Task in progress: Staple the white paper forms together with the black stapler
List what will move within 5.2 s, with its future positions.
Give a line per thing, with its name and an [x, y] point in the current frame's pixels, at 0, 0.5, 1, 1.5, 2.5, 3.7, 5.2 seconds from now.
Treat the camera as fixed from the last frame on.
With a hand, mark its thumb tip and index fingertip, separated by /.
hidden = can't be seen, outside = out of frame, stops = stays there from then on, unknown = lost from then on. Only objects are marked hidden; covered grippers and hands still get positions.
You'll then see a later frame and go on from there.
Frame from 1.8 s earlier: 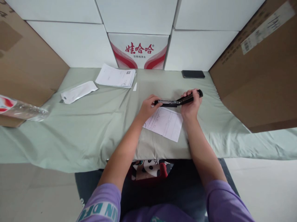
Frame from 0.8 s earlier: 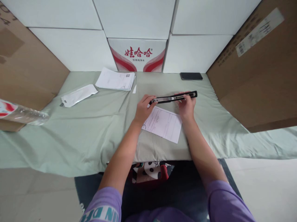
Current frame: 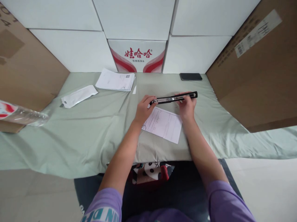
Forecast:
black stapler: [173, 99] [173, 99] [174, 98] [174, 98] [163, 104] [160, 102] [162, 100]
left hand: [156, 103]/[157, 100] [156, 102]/[157, 99] [155, 102]/[156, 100] [154, 103]/[156, 100] [161, 107]/[162, 104] [161, 106]/[157, 95] [157, 103]/[155, 98]
right hand: [184, 95]/[188, 94] [187, 95]/[188, 94] [189, 95]/[189, 94] [189, 95]/[189, 94] [160, 107]/[160, 102] [161, 107]/[160, 98] [164, 101]/[164, 98]

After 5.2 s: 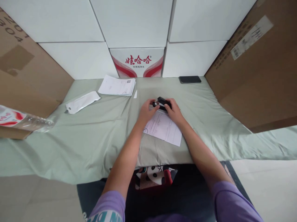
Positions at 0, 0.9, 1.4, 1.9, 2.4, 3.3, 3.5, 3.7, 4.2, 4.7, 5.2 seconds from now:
black stapler: [162, 104] [173, 100] [165, 105] [168, 105] [173, 105] [174, 106] [175, 106] [175, 105] [170, 105] [167, 103] [171, 101]
left hand: [157, 106]/[155, 101] [161, 113]/[162, 104] [158, 105]/[158, 103] [160, 106]/[157, 105] [159, 107]/[157, 105] [158, 108]/[158, 107] [158, 108]/[157, 106] [158, 108]/[157, 106] [156, 107]/[157, 105] [151, 106]/[151, 100] [150, 108]/[151, 103]
right hand: [164, 104]/[164, 102] [173, 98]/[172, 97] [164, 106]/[162, 103] [172, 101]/[171, 98] [181, 96]/[177, 98] [185, 95]/[181, 99] [185, 95]/[181, 99] [185, 97]/[180, 99] [172, 101]/[171, 99] [167, 102]/[168, 100] [169, 101]/[171, 98]

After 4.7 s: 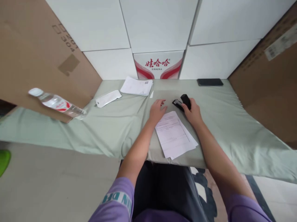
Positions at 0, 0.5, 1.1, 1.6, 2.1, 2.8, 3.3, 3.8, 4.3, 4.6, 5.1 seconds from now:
white paper forms: [174, 135] [174, 135] [174, 135] [174, 135] [174, 135] [181, 138] [172, 108] [168, 109] [169, 108] stops
left hand: [166, 107]/[166, 101] [165, 108]/[166, 103] [167, 111]/[168, 109] [167, 111]/[168, 110] [164, 112]/[160, 114] [174, 122]/[170, 118] [155, 101]/[152, 97] [154, 103]/[151, 100] [157, 104]/[155, 102] [158, 104]/[157, 102] [158, 104]/[158, 103]
right hand: [182, 104]/[184, 101] [185, 102]/[187, 100] [182, 106]/[183, 101] [187, 104]/[188, 100] [194, 99]/[190, 100] [182, 107]/[183, 111] [193, 101]/[182, 103] [178, 109]/[177, 107] [176, 109]/[175, 107] [177, 107]/[175, 105] [178, 107]/[175, 104]

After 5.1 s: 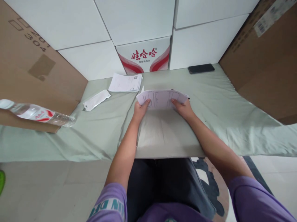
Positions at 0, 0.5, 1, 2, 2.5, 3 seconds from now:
black stapler: [188, 98] [188, 98] [188, 98] [172, 103] [171, 103] [168, 104]
white paper forms: [162, 99] [161, 106] [161, 111] [161, 126] [166, 127] [168, 129]
left hand: [150, 99]/[150, 98] [148, 98]/[148, 99] [149, 98]/[149, 100] [156, 106]/[155, 109] [159, 108]/[160, 108] [157, 108]/[159, 108]
right hand: [171, 99]/[168, 96] [181, 92]/[174, 94] [171, 103]/[169, 102] [173, 105]/[170, 100] [172, 104]/[170, 99] [161, 89]/[161, 86]

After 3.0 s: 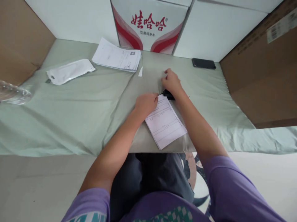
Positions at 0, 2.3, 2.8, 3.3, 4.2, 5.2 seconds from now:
black stapler: [168, 95] hidden [179, 94] [180, 95] [174, 95] [184, 87]

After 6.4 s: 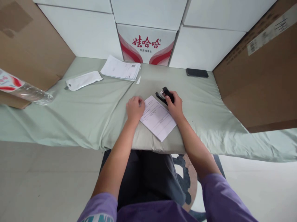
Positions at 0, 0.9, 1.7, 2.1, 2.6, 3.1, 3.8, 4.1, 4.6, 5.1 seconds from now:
black stapler: [165, 96] [179, 94] [159, 100] [158, 100] [162, 98] [163, 99] [168, 98] [171, 97] [168, 102] [164, 108]
white paper forms: [157, 118] [159, 119] [154, 123] [154, 123] [154, 123] [154, 123] [154, 123] [156, 125] [152, 125] [151, 130]
left hand: [142, 101]/[143, 103] [151, 106]/[152, 101] [157, 100]/[156, 97] [156, 99]/[155, 99] [158, 104]/[158, 94] [155, 102]/[154, 92] [155, 108]/[152, 99] [155, 114]/[150, 105] [151, 106]/[152, 106] [153, 109]/[152, 110]
right hand: [166, 96]/[165, 94] [184, 90]/[176, 92] [160, 100]/[161, 97] [158, 101]/[159, 96] [164, 97]/[161, 97] [167, 94]/[161, 96] [174, 89]/[160, 96] [177, 87]/[164, 93] [165, 109]/[163, 97] [161, 114]/[158, 104]

